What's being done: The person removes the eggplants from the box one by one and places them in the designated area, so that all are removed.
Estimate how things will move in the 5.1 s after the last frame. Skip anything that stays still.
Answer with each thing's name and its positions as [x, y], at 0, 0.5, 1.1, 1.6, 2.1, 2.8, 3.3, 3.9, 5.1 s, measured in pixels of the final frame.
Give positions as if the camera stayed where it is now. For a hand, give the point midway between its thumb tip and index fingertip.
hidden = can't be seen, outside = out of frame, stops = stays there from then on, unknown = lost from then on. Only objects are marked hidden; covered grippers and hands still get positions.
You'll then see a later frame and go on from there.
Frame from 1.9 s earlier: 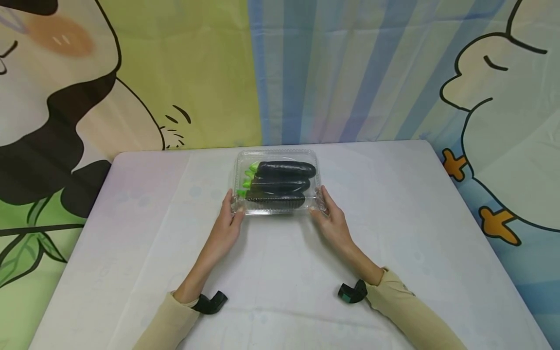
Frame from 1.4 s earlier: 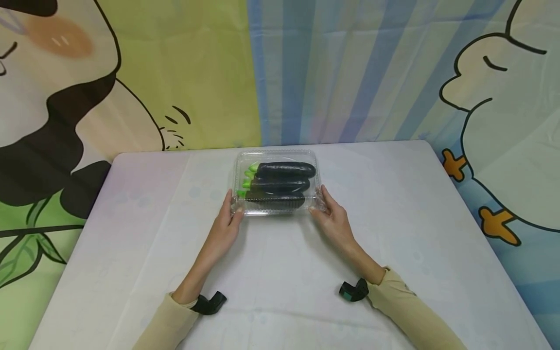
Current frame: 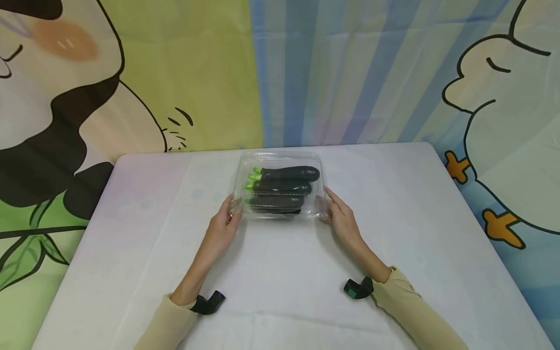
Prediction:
left hand: [234, 201] [235, 201] [235, 200] [235, 196] [235, 187] [237, 178] stops
right hand: [327, 194] [321, 191] [321, 191] [321, 189] [321, 188] [323, 185] [310, 169] [284, 171] [291, 164]

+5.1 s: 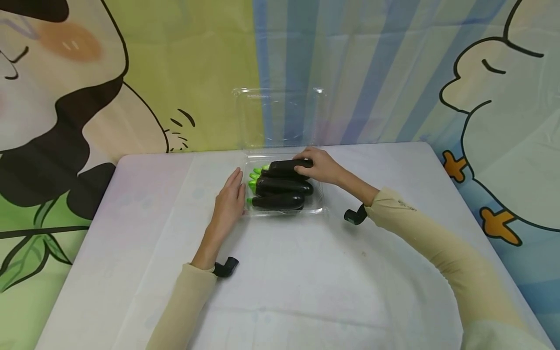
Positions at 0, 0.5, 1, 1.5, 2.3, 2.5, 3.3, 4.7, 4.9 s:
dark purple eggplant with green stem: [290, 166] [298, 160] [310, 160] [328, 155] [349, 157] [350, 159] [351, 164] [347, 160] [347, 161]
right hand: [292, 164] [301, 157] [314, 160] [330, 152] [349, 143] [351, 145] [346, 153] stops

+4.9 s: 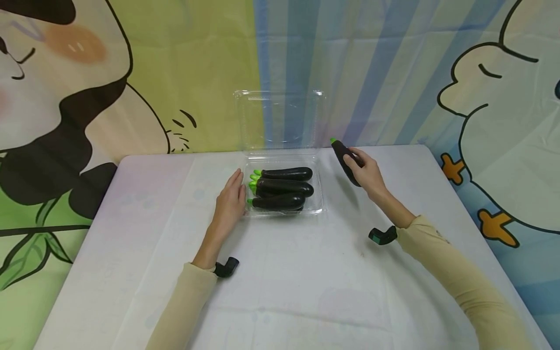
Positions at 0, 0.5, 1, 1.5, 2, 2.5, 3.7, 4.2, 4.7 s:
dark purple eggplant with green stem: [347, 162] [344, 163] [341, 164] [334, 164] [333, 166] [337, 162] [340, 169] stops
right hand: [347, 151] [346, 152] [339, 158] [329, 159] [328, 162] [329, 151] [266, 183] [266, 185] [270, 173]

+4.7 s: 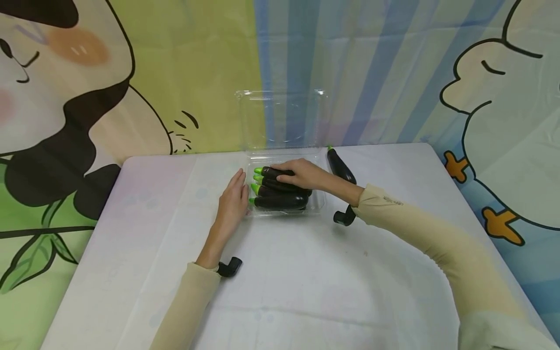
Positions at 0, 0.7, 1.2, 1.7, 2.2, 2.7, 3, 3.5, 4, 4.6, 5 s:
dark purple eggplant with green stem: [284, 176] [307, 168] [335, 159] [358, 158] [364, 157] stops
right hand: [271, 173] [298, 164] [330, 151] [354, 145] [359, 145] [361, 147] [367, 145] [367, 148] [363, 149] [368, 151] [362, 152]

